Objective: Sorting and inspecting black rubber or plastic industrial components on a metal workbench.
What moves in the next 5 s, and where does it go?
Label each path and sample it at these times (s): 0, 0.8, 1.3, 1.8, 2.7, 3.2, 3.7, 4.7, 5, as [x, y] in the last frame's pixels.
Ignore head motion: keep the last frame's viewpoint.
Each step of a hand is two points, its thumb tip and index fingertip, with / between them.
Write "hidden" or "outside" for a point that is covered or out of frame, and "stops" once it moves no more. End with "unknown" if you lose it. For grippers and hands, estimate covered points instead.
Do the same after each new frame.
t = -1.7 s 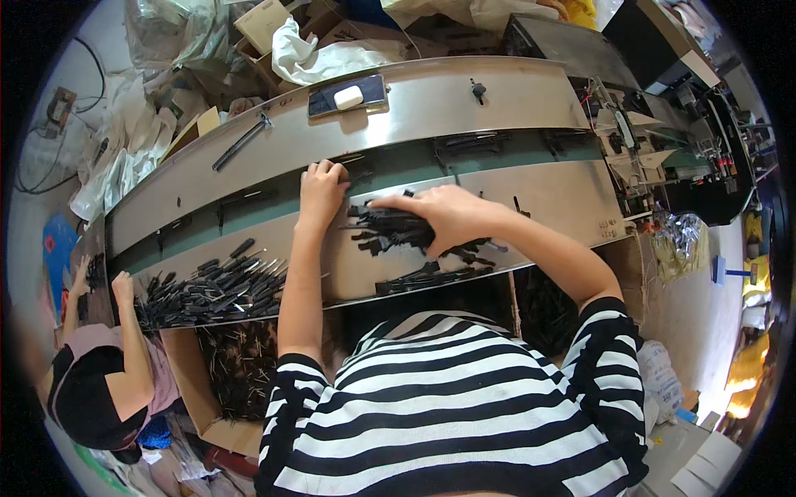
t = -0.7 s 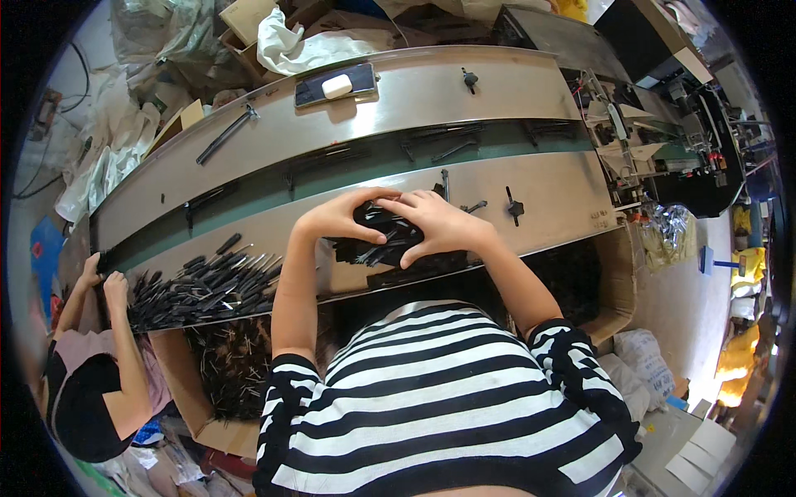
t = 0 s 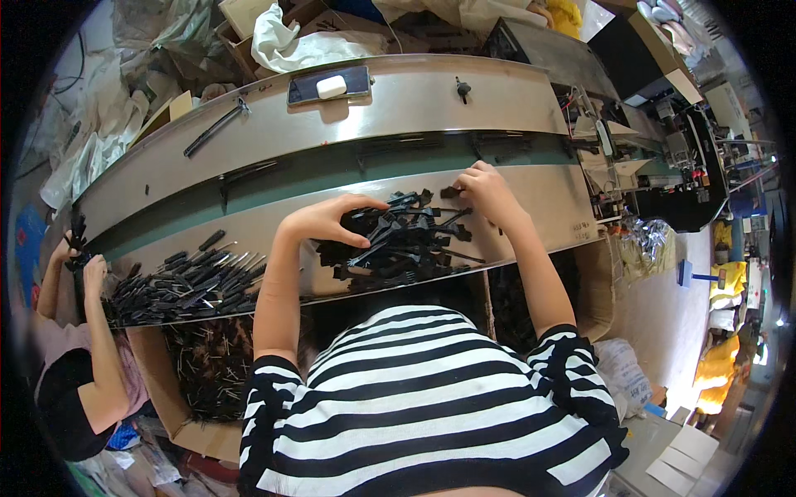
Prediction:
black plastic brush: [456, 191] [404, 195] [401, 157] [450, 148] hidden hidden hidden hidden hidden
black plastic brush: hidden hidden hidden [384, 202] [388, 187] [389, 189] [389, 185] [395, 163] [398, 163]
left hand: [367, 248]/[385, 207] [370, 246]/[388, 203] [370, 241]/[386, 202] [369, 217]/[379, 195] [365, 215]/[370, 195] [359, 206]/[365, 190] [353, 195]/[359, 185] [359, 203]/[365, 193] [358, 201]/[365, 191]
right hand: [467, 192]/[457, 184] [408, 200]/[404, 192] [422, 153]/[421, 142] [397, 211]/[388, 198] [412, 180]/[409, 176] [412, 186]/[408, 179] [414, 180]/[411, 173] [420, 163]/[419, 156] [425, 164]/[424, 156]

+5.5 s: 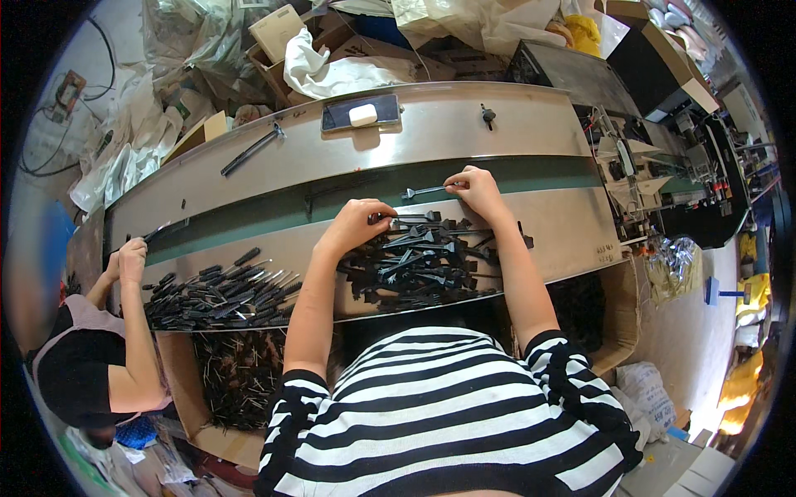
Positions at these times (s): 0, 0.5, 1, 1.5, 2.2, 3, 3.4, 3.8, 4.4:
black-handled metal-tipped tool: hidden hidden hidden hidden [426, 150] [536, 163] hidden hidden hidden
thin black mascara wand: hidden hidden hidden [426, 177] [496, 143] [550, 162] hidden hidden hidden
left hand: [389, 221]/[394, 212] [388, 221]/[394, 214] [390, 221]/[394, 213] [332, 216]/[329, 212] [413, 157]/[413, 147] [481, 143]/[485, 141] [409, 197]/[414, 192] [388, 223]/[393, 212] [386, 220]/[392, 210]
right hand: [449, 191]/[448, 183] [441, 187]/[442, 179] [441, 171]/[439, 174] [430, 168]/[426, 174] [509, 156]/[505, 155] [554, 174]/[557, 164] [513, 174]/[511, 163] [420, 220]/[413, 209] [421, 216]/[414, 205]

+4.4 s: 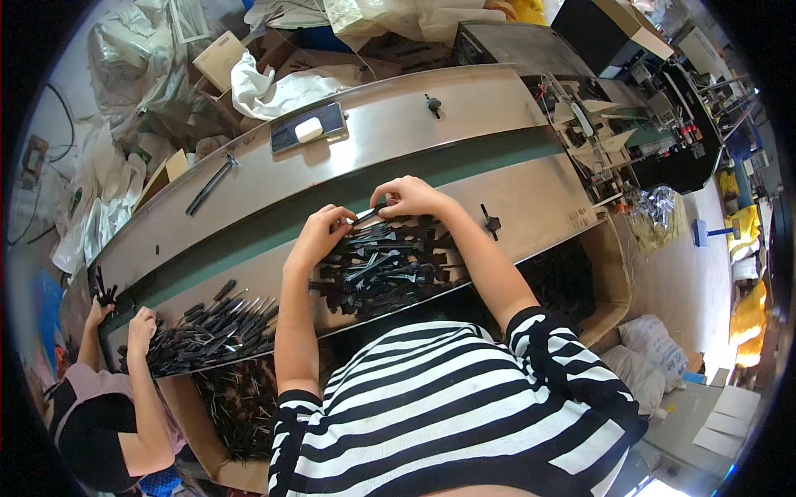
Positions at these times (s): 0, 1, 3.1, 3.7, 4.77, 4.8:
black plastic brush: hidden hidden [369, 221] [322, 207] hidden hidden
left hand: [350, 228]/[354, 218] [352, 227]/[352, 218] [354, 229]/[353, 222] [304, 217]/[301, 212] [346, 238]/[346, 228] [342, 236]/[343, 226]
right hand: [383, 218]/[376, 208] [385, 217]/[379, 203] [383, 221]/[372, 200] [385, 223]/[364, 191] [387, 230]/[383, 220] [388, 229]/[384, 220]

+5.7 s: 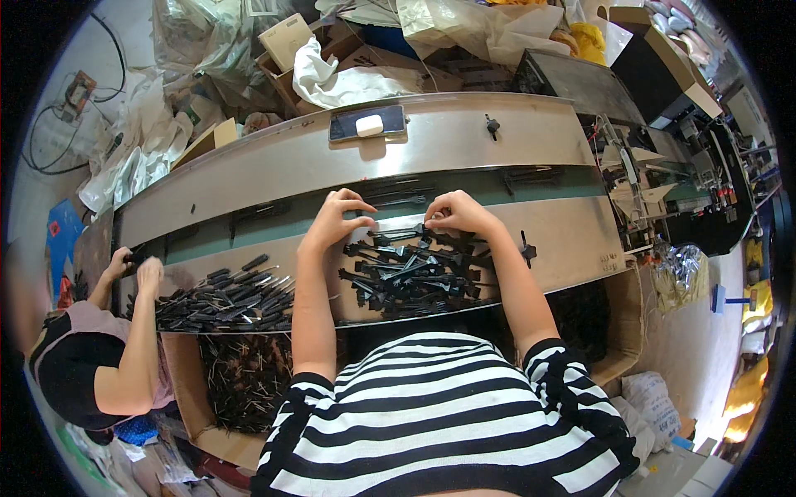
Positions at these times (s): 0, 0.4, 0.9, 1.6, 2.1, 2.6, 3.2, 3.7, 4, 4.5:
black plastic brush: [400, 232] [407, 225] [371, 207] hidden hidden hidden hidden hidden hidden hidden
black plastic brush: hidden hidden [435, 208] [412, 220] [342, 205] hidden hidden hidden hidden hidden
black plastic brush: hidden hidden hidden hidden [432, 236] [421, 226] [388, 218] [346, 203] [384, 196] hidden
black plastic brush: hidden hidden hidden hidden hidden hidden [444, 229] [443, 225] [436, 223] [424, 218]
left hand: [371, 225]/[369, 211] [394, 243]/[394, 226] [356, 217]/[357, 207] [393, 228]/[393, 218] [330, 215]/[326, 206] [396, 225]/[397, 213] [364, 217]/[364, 210] [327, 211]/[324, 206] [364, 210]/[361, 202] [381, 255]/[381, 241]
right hand: [429, 229]/[428, 221] [431, 216]/[432, 211] [443, 203]/[445, 201] [435, 215]/[439, 210] [438, 244]/[439, 231] [429, 235]/[433, 228] [445, 234]/[434, 213] [453, 230]/[451, 219] [445, 228]/[448, 217] [430, 223]/[442, 211]

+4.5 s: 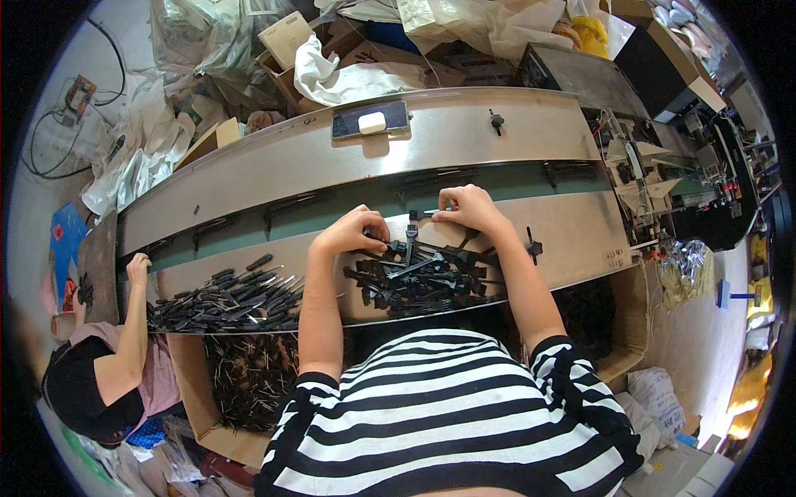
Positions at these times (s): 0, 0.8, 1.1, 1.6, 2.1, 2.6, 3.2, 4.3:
black plastic brush: [428, 215] [427, 214] [428, 213] [426, 213] [428, 212] [427, 213] [428, 221] [412, 222]
black plastic brush: [386, 242] [381, 202] hidden hidden hidden hidden hidden hidden
black plastic brush: hidden [379, 241] [381, 239] [348, 200] hidden hidden hidden hidden
black plastic brush: hidden hidden hidden hidden [408, 236] [381, 219] [403, 206] hidden
left hand: [386, 253]/[385, 239] [366, 207]/[363, 195] [376, 247]/[381, 230] [337, 210]/[331, 204] [399, 234]/[420, 231] [362, 219]/[364, 208] [396, 219]/[402, 208] [394, 229]/[392, 220]

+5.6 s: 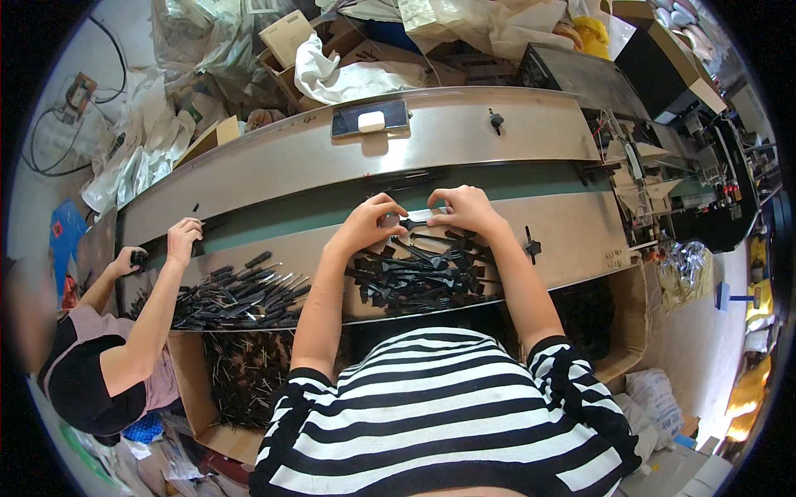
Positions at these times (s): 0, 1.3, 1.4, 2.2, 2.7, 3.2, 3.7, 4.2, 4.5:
black plastic brush: [417, 222] [398, 210] [387, 206] hidden hidden hidden hidden hidden hidden
black plastic brush: hidden [430, 236] [430, 236] [431, 237] [400, 224] [329, 206] hidden hidden hidden
black plastic brush: hidden hidden hidden hidden hidden hidden [371, 256] [359, 248] [332, 211]
left hand: [403, 230]/[404, 216] [372, 220]/[373, 207] [361, 215]/[361, 203] [410, 236]/[412, 223] [374, 221]/[374, 215] [313, 211]/[308, 204] [363, 262]/[366, 248] [337, 255]/[337, 242] [319, 220]/[318, 212]
right hand: [428, 228]/[435, 206] [434, 235]/[428, 201] [436, 234]/[429, 201] [439, 238]/[428, 201] [443, 235]/[430, 197] [441, 235]/[430, 192] [440, 231]/[431, 193] [437, 224]/[431, 193] [435, 221]/[431, 195]

